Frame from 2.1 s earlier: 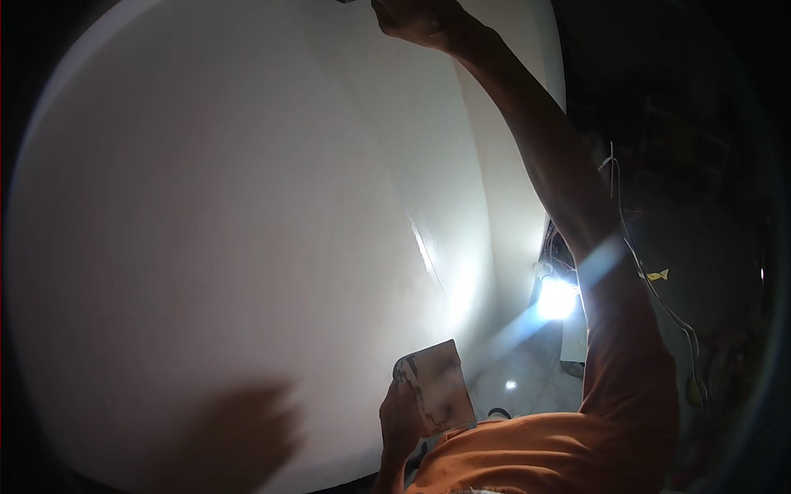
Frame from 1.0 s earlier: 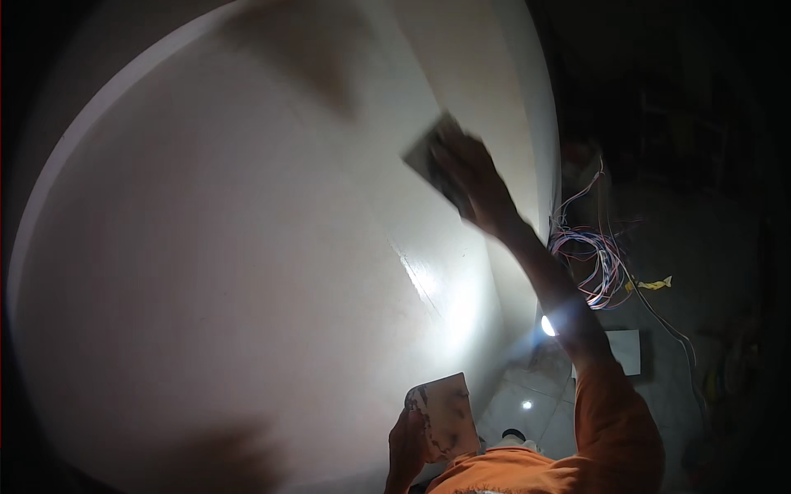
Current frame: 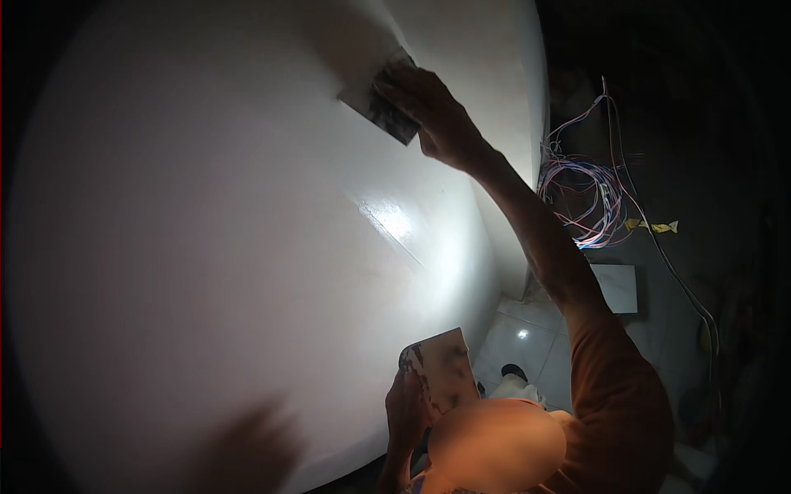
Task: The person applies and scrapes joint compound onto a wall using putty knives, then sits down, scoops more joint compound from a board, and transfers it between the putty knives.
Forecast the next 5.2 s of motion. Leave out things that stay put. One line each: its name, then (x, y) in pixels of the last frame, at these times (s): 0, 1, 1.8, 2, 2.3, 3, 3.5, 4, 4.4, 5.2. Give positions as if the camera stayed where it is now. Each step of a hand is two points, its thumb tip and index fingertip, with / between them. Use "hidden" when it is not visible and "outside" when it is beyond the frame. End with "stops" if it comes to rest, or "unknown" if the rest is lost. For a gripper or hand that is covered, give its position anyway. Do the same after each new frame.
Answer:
metal putty knife with dark grip: (379, 101) (466, 123) (412, 129) (444, 121) (446, 85) (411, 227) (435, 64) (393, 181) (436, 49) (396, 215)
wide putty knife with compound-crusted grip: (440, 373) (429, 379) (427, 381) (427, 380) (425, 381) (426, 380) (424, 382) (425, 384) (431, 386) (423, 393)
left hand: (413, 375)/(423, 369) (392, 378)/(408, 373) (391, 380)/(407, 372) (393, 381)/(408, 372) (390, 381)/(404, 373) (390, 381)/(407, 373) (389, 383)/(405, 374) (391, 385)/(406, 378) (397, 387)/(410, 379) (391, 394)/(408, 384)
right hand: (417, 112)/(382, 86) (479, 141)/(479, 118) (430, 168)/(428, 138) (454, 145)/(452, 133) (449, 101)/(453, 92) (434, 234)/(412, 208) (442, 79)/(445, 72) (420, 211)/(403, 177) (449, 75)/(452, 66) (424, 227)/(398, 203)

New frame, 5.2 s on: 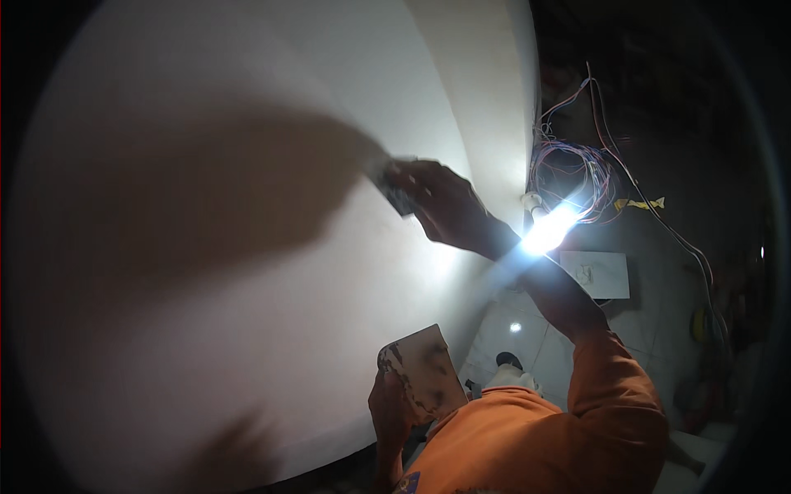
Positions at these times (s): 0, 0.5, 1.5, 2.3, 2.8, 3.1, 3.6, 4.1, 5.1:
metal putty knife with dark grip: (391, 184) (455, 114) (453, 111) (413, 163) (482, 181) (465, 152) (437, 201) (459, 145) (481, 191)
wide putty knife with compound-crusted grip: (421, 372) (432, 359) (424, 369) (422, 367) (422, 369) (421, 371) (422, 373) stops
left hand: (388, 373)/(405, 364) (394, 356)/(410, 354) (391, 368)/(398, 358) (389, 364)/(402, 358) (389, 367)/(403, 358) (387, 367)/(398, 360) stops
right hand: (419, 197)/(393, 171) (463, 128)/(463, 118) (461, 128)/(462, 119) (434, 191)/(427, 157) (489, 201)/(487, 187) (474, 174)/(471, 158) (444, 238)/(442, 207) (466, 175)/(465, 153) (484, 210)/(482, 197)

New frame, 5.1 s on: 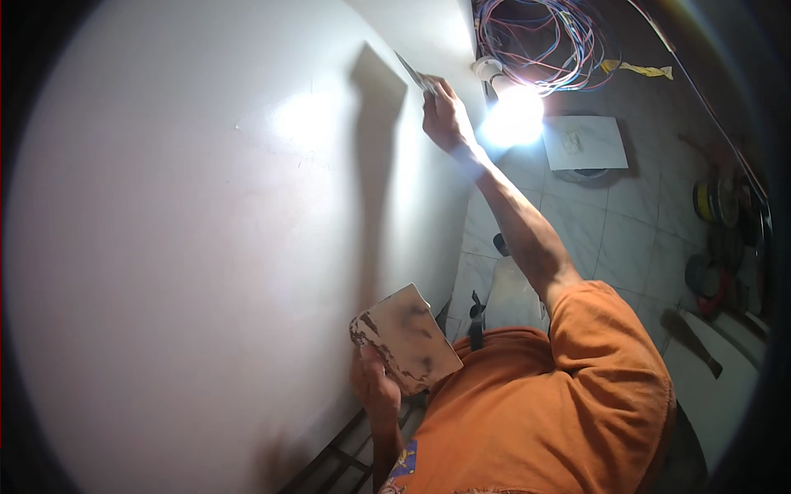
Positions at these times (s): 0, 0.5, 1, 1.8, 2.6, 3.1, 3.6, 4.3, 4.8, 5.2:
metal putty knife with dark grip: (417, 75) (383, 84) (406, 162) (382, 167) (399, 104) (413, 121) (378, 121) (378, 44) (374, 175) (384, 27)
left hand: (361, 347)/(375, 331) (366, 348)/(377, 331) (359, 349)/(376, 337) (361, 344)/(381, 335) (360, 350)/(378, 346) (357, 351)/(377, 340) (360, 350)/(378, 339) (360, 350)/(379, 349) (358, 350)/(374, 335) (362, 347)/(377, 332)
right hand: (428, 97)/(421, 82) (400, 113)/(389, 80) (421, 179)/(402, 147) (400, 190)/(389, 158) (409, 125)/(404, 98) (428, 143)/(417, 115) (396, 147)/(386, 114) (392, 67)/(383, 46) (394, 194)/(370, 160) (400, 47)/(393, 32)

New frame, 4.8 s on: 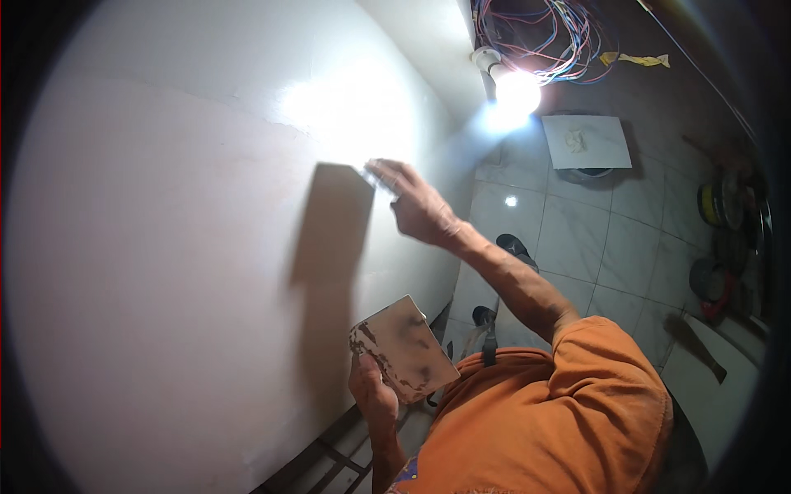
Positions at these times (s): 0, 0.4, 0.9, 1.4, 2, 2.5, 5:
metal putty knife with dark grip: (377, 179) (386, 27) (358, 151) outside (346, 134) (388, 17) (300, 95)
right hand: (398, 198)/(372, 164) (403, 48)/(395, 32) (385, 177)/(369, 148) (394, 16)/outside (385, 159)/(357, 130) (408, 39)/(396, 21) (346, 114)/(316, 83)

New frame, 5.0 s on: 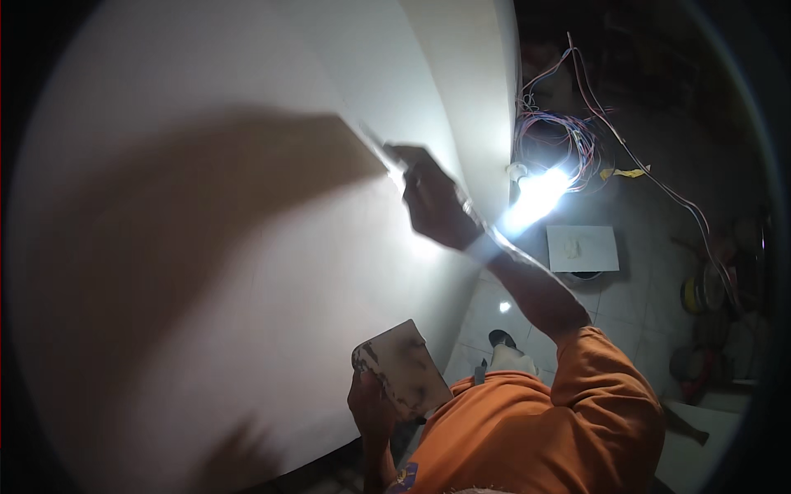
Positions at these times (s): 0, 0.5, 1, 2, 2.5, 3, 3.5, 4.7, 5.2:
metal putty knife with dark grip: (381, 148) (411, 36) (362, 128) (331, 105) outside (314, 80) (431, 45) (413, 24) (338, 103)
right hand: (407, 173)/(395, 143) (415, 59)/(419, 44) (386, 159)/(371, 132) (361, 122)/(350, 91) outside (349, 98)/(340, 73) (436, 59)/(437, 53) (415, 45)/(421, 31) (371, 130)/(357, 95)

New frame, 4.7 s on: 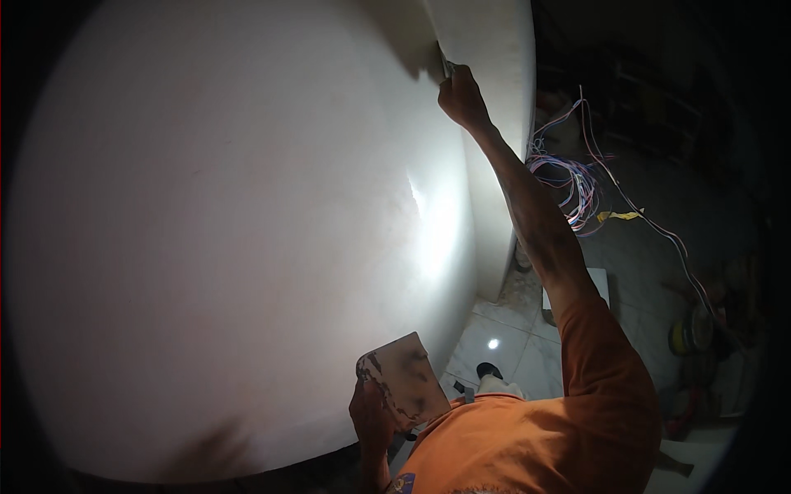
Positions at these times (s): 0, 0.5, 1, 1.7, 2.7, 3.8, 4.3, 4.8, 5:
metal putty knife with dark grip: (445, 63) (380, 125) (434, 43) (426, 250) (545, 328) (413, 1) (350, 53) outside (380, 17)
wide putty knife with compound-crusted grip: (403, 380) (402, 379) (405, 376) (416, 369) (402, 347) (387, 365) stops
left hand: (366, 381)/(381, 373) (367, 377)/(381, 372) (366, 378)/(382, 369) (381, 360)/(403, 345) (358, 343)/(383, 319) (343, 374)/(348, 348) (344, 370)/(348, 346) (348, 373)/(352, 351) (349, 372)/(353, 350)
right hand: (444, 83)/(451, 71) (405, 154)/(398, 121) (436, 61)/(445, 51) (448, 283)/(437, 262) (554, 354)/(540, 335) (420, 22)/(425, 5) (389, 69)/(385, 49) (419, 10)/(426, 2) (383, 41)/(392, 26)

